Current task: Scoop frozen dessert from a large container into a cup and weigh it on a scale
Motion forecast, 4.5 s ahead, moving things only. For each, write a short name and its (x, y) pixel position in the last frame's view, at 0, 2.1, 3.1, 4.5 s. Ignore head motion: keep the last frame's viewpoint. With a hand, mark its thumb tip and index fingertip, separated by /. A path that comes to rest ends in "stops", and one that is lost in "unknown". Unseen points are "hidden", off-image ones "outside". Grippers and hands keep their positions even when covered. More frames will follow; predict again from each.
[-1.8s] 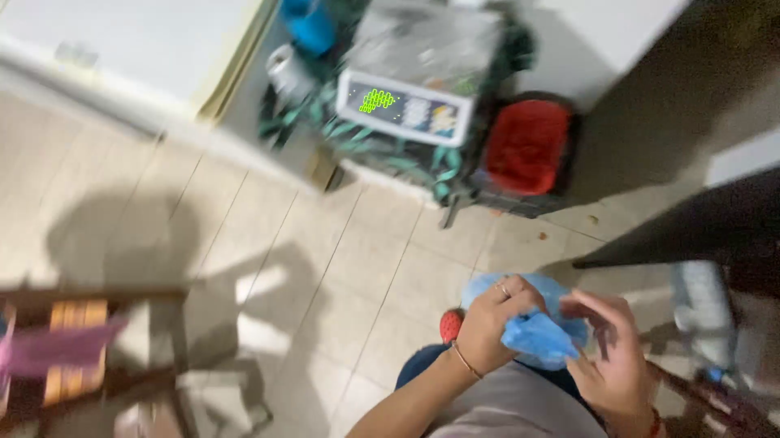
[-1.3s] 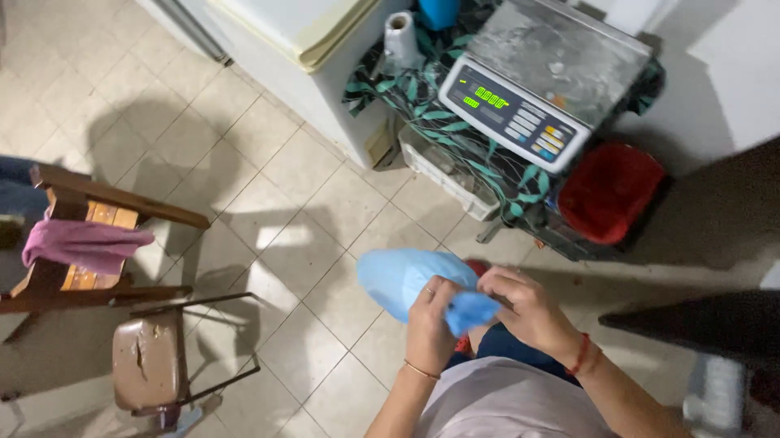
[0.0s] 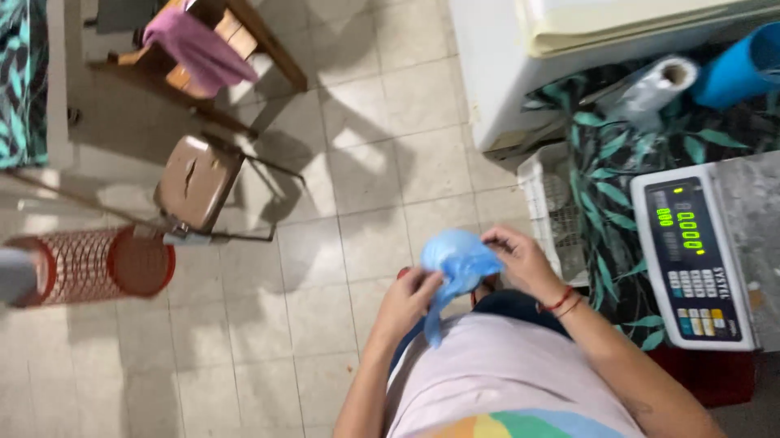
blue plastic bag: (456, 265) (480, 242) (439, 262) (460, 198)
white foam cup: hidden (490, 256) (542, 263) (589, 9)
left hand: (445, 275)/(439, 285) (449, 277)/(461, 243) (501, 319)/(488, 235) (461, 253)/(449, 230)
right hand: (487, 245)/(478, 240) (497, 293)/(472, 233) (528, 312)/(548, 226) outside

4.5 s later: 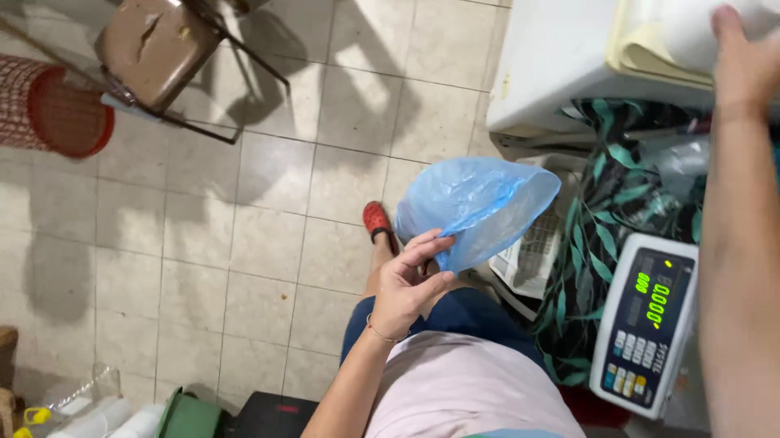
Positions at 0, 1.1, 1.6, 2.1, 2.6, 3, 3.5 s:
blue plastic bag: (473, 213) (410, 176) (413, 150) (452, 127) (452, 164) (456, 159) (515, 121)
white foam cup: (689, 27) (731, 14) stops
stack of white foam cups: hidden (492, 216) (533, 210) (598, 198) (666, 179) (652, 219) outside
left hand: (451, 274)/(448, 243) (426, 254)/(443, 219) (431, 227)/(453, 161) (473, 151)/(487, 140) (514, 165)/(523, 144) (530, 168)/(531, 151) (495, 156)/(501, 152)
right hand: (722, 11)/(749, 17) (483, 263)/(511, 181) (515, 262)/(622, 173) (583, 268)/(685, 138) (708, 251)/outside (580, 276)/(602, 237) (708, 177)/(767, 133)

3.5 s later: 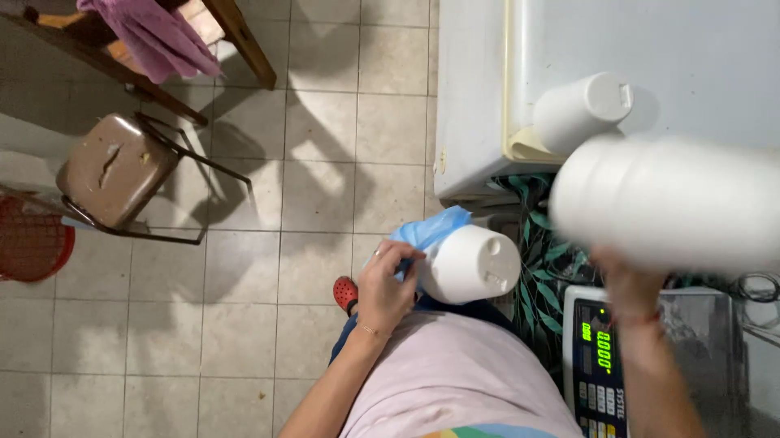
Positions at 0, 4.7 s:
blue plastic bag: (427, 231) (327, 279)
left hand: (417, 260)/(420, 258) (336, 299)/(345, 313)
right hand: (591, 245)/(620, 208) (403, 260)/(386, 252)

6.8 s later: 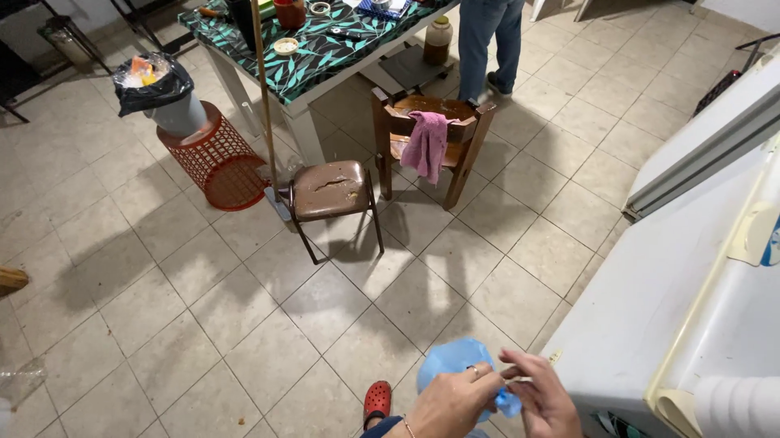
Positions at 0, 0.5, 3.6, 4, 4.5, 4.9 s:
blue plastic bag: (461, 371) (454, 377) (428, 351) (435, 377) (456, 399) (459, 398)
left hand: (487, 395)/(488, 394) (496, 399)/(498, 381) (431, 346)/(425, 325) (472, 407)/(465, 397) (453, 411)/(450, 402) (458, 403)/(454, 396)
right hand: (516, 382)/(504, 353) (511, 383)/(507, 389) (479, 371)/(479, 336) (480, 397)/(478, 393) (465, 408)/(464, 409) (467, 408)/(467, 407)

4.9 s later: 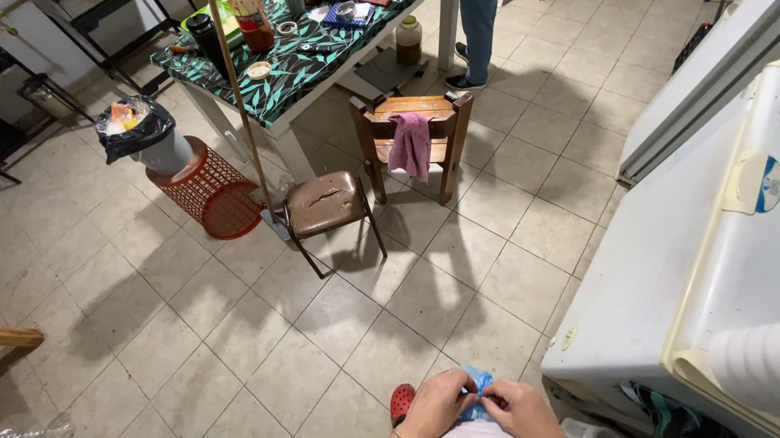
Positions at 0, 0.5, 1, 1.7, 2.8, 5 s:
left hand: (475, 397)/(470, 391) (486, 400)/(490, 390) (452, 396)/(482, 396) (459, 398)/(456, 382) (485, 378)/(470, 385) (496, 383)/(514, 375)
right hand: (485, 400)/(485, 399) (502, 375)/(503, 377) (494, 375)/(490, 379) (511, 375)/(510, 374) (492, 372)/(507, 366) unknown

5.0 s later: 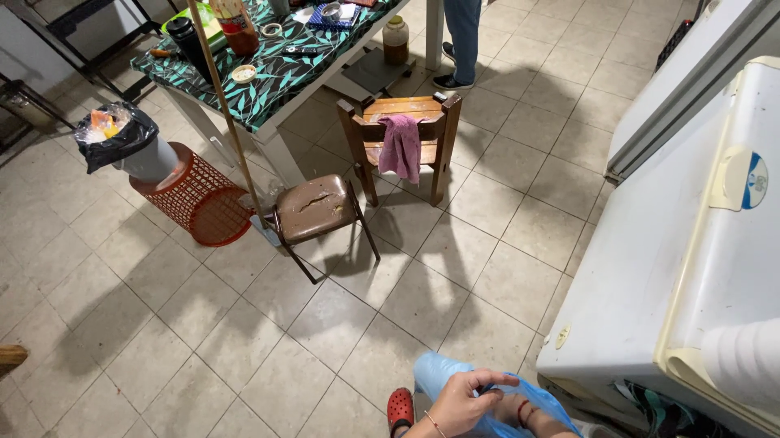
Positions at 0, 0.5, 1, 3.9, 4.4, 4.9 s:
blue plastic bag: (487, 395) (485, 375) (489, 359) hidden outside outside
stack of white foam lids: hidden (515, 369) (557, 353) outside stops
left hand: (498, 393)/(516, 384) (470, 360)/(482, 343) (469, 363)/(482, 346) unknown

